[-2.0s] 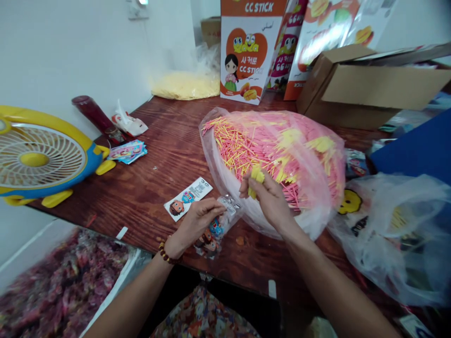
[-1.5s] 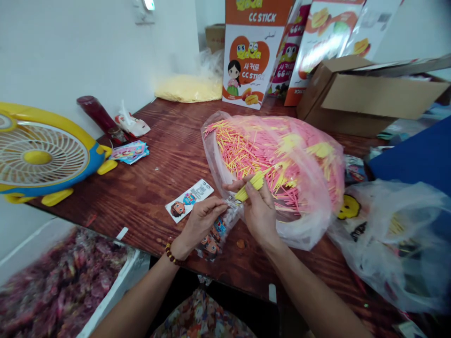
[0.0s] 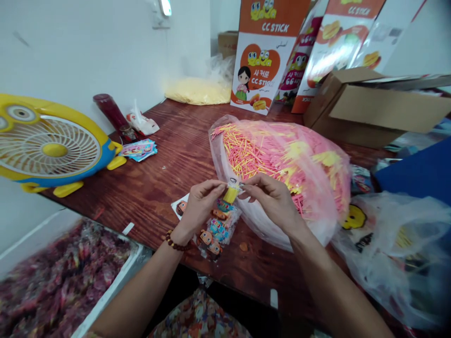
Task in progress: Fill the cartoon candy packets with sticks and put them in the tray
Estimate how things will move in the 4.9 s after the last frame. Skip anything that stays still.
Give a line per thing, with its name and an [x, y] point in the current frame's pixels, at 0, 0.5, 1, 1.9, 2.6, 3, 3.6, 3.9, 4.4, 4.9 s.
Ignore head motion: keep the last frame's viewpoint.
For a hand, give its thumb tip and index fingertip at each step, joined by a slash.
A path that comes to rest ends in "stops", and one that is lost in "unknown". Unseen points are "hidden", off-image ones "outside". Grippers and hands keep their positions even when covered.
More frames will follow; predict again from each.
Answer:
clear cartoon candy packet: [225, 207] [222, 213] [222, 226] stops
clear cartoon candy packet: [185, 205] [185, 205] [185, 205] [185, 205] [217, 192] [214, 193] [210, 195] [209, 199] [238, 215] [232, 224]
bunch of yellow candy sticks: [230, 195] [228, 200] [226, 215] [223, 214] [223, 214] [223, 214] [223, 214] [223, 214] [223, 214] hidden
bunch of yellow candy sticks: hidden hidden hidden hidden hidden hidden [281, 189] [279, 187] [284, 185] [244, 197]
left hand: [227, 187]/[228, 189] [233, 208]/[230, 206] [216, 222]/[217, 210] [200, 192]/[196, 185] [203, 192]/[199, 184] [203, 190]/[199, 186] [202, 186]/[202, 189] [199, 183]/[202, 182] [225, 192]/[220, 191] [239, 204]/[234, 210]
right hand: [245, 184]/[243, 187] [242, 190]/[243, 194] [241, 207]/[239, 211] [282, 187]/[279, 186] [280, 187]/[277, 187] [280, 176]/[280, 181] [275, 188]/[273, 186] [275, 188]/[272, 187] [283, 181]/[279, 180] [247, 201]/[248, 209]

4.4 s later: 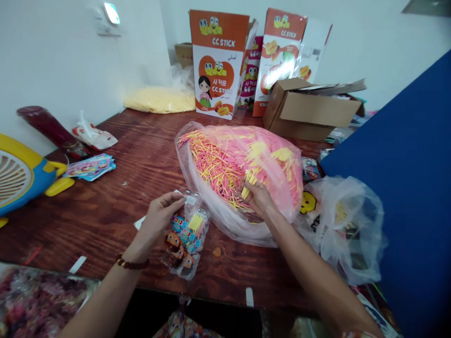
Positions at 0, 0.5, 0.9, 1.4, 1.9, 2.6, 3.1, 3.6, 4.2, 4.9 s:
clear cartoon candy packet: [180, 225] [187, 234] [187, 236] [186, 234] [186, 224] [168, 218] [185, 239] [190, 239] [186, 241] [186, 241]
clear cartoon candy packet: [142, 223] [142, 223] [142, 223] [142, 223] [142, 223] [142, 223] [142, 223] [142, 223] [142, 223] [167, 207]
bunch of yellow candy sticks: [249, 184] [209, 203] [225, 189] [214, 195] [199, 207] [188, 203] [194, 224] stops
left hand: [188, 200]/[185, 200] [204, 210]/[201, 216] [199, 214]/[199, 224] [200, 211]/[202, 221] [203, 204]/[205, 209] [189, 195]/[194, 194] [191, 220]/[193, 213] [192, 227]/[190, 209] [172, 204]/[169, 195] [170, 201]/[169, 198]
right hand: [244, 181]/[243, 180] [211, 205]/[214, 214] [222, 186]/[218, 187] [214, 190]/[210, 190] [204, 198]/[194, 189] [208, 192]/[208, 196] [211, 214]/[208, 219] [256, 187]/[254, 187] [253, 185]/[248, 184] [247, 173]/[246, 177]

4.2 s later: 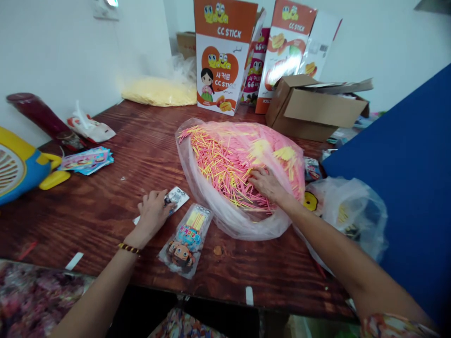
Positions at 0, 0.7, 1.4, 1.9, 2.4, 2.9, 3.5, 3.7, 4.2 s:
clear cartoon candy packet: [169, 202] [166, 207] [159, 213] [157, 216] [158, 212] [160, 215] [180, 215] [197, 231] [182, 240]
bunch of mostly yellow candy sticks: hidden hidden [250, 178] [251, 181] [251, 181] [252, 181] [257, 182] [244, 186] [212, 202]
left hand: [172, 201]/[169, 193] [170, 198]/[168, 195] [165, 194]/[167, 194] [165, 193]/[166, 193] [162, 190]/[159, 187] [164, 193]/[160, 190] [179, 193]/[175, 194] [204, 203]/[200, 206] [202, 215]/[198, 222]
right hand: [254, 184]/[249, 183] [249, 171]/[248, 176] [245, 181]/[246, 185] [249, 182]/[251, 189] unknown

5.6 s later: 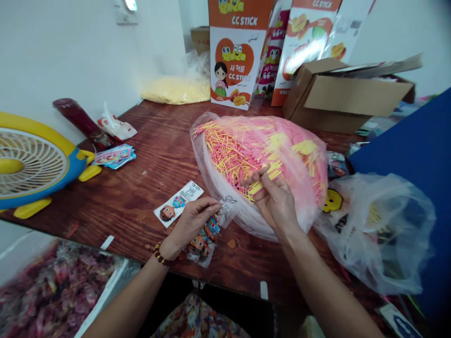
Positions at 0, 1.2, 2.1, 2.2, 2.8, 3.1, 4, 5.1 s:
clear cartoon candy packet: [211, 223] [204, 204] [206, 228] [206, 231] stops
clear cartoon candy packet: [178, 203] [178, 203] [178, 203] [178, 203] [178, 203] [186, 197] [181, 203] [180, 203]
bunch of mostly yellow candy sticks: [264, 179] [217, 196] [211, 214] stops
left hand: [220, 206]/[220, 213] [210, 190]/[212, 192] [205, 217]/[205, 203] [206, 219]/[205, 204] [194, 202]/[192, 190] [186, 192]/[179, 184] [185, 190]/[183, 188] [178, 185]/[179, 185]
right hand: [262, 174]/[261, 172] [227, 189]/[228, 192] [222, 205]/[221, 207] [232, 198]/[230, 200] [276, 184]/[267, 182] [269, 183]/[265, 183] [262, 178]/[264, 178] [265, 186]/[266, 186]

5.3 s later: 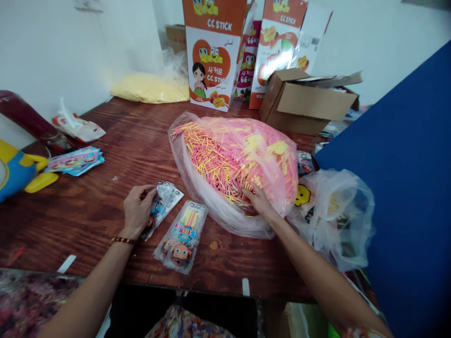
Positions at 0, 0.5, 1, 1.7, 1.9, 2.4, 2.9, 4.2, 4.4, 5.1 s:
clear cartoon candy packet: [156, 208] [153, 206] [151, 210] [176, 231] [179, 229] [186, 227] [186, 225] [194, 219] [194, 217] [188, 198]
bunch of pink and yellow candy sticks: [249, 185] [253, 183] [243, 187] [200, 193] [198, 195] [224, 180] [225, 181] [206, 198] [199, 206] [192, 192]
left hand: [154, 190]/[154, 189] [156, 190]/[153, 190] [155, 189]/[158, 189] [191, 205]/[187, 212] [194, 208]/[187, 216] [196, 208]/[195, 217] [195, 205]/[195, 215] [201, 198]/[205, 201] [201, 195]/[205, 198] [188, 188]/[190, 191]
right hand: [240, 190]/[241, 190] [252, 176]/[251, 176] [239, 181]/[240, 181] [196, 197]/[198, 203] [195, 201]/[201, 207] [225, 171]/[224, 170] [225, 172]/[222, 173] [213, 179]/[206, 167] [200, 193]/[194, 177] [204, 185]/[207, 189]

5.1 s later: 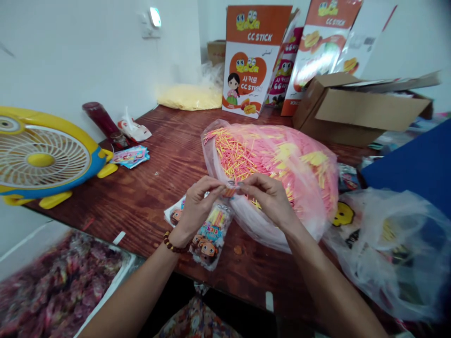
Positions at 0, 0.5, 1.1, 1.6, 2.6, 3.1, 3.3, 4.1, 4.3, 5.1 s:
clear cartoon candy packet: [225, 197] [225, 206] [230, 211] [254, 214] [300, 221] [292, 211] [279, 207] [199, 209] [193, 206] [215, 227]
bunch of pink and yellow candy sticks: [229, 192] [230, 194] [233, 197] [259, 200] [307, 209] [300, 198] [287, 194] [202, 194] [197, 194] [220, 217]
single pink candy stick: hidden hidden hidden hidden hidden [308, 185] [309, 172] [257, 176] hidden hidden
left hand: [225, 188]/[227, 190] [236, 204]/[234, 200] [242, 210]/[239, 203] [269, 215]/[262, 212] [316, 223]/[301, 225] [310, 213]/[292, 214] [293, 210]/[284, 207] [206, 201]/[207, 199] [198, 201]/[202, 198] [215, 221]/[213, 206]
right hand: [241, 187]/[243, 191] [241, 188]/[243, 189] [238, 200]/[244, 203] [273, 196]/[271, 195] [320, 202]/[317, 207] [314, 179]/[315, 187] [323, 162]/[316, 170] [255, 173]/[259, 178] [257, 174]/[262, 179] [271, 190]/[275, 196]

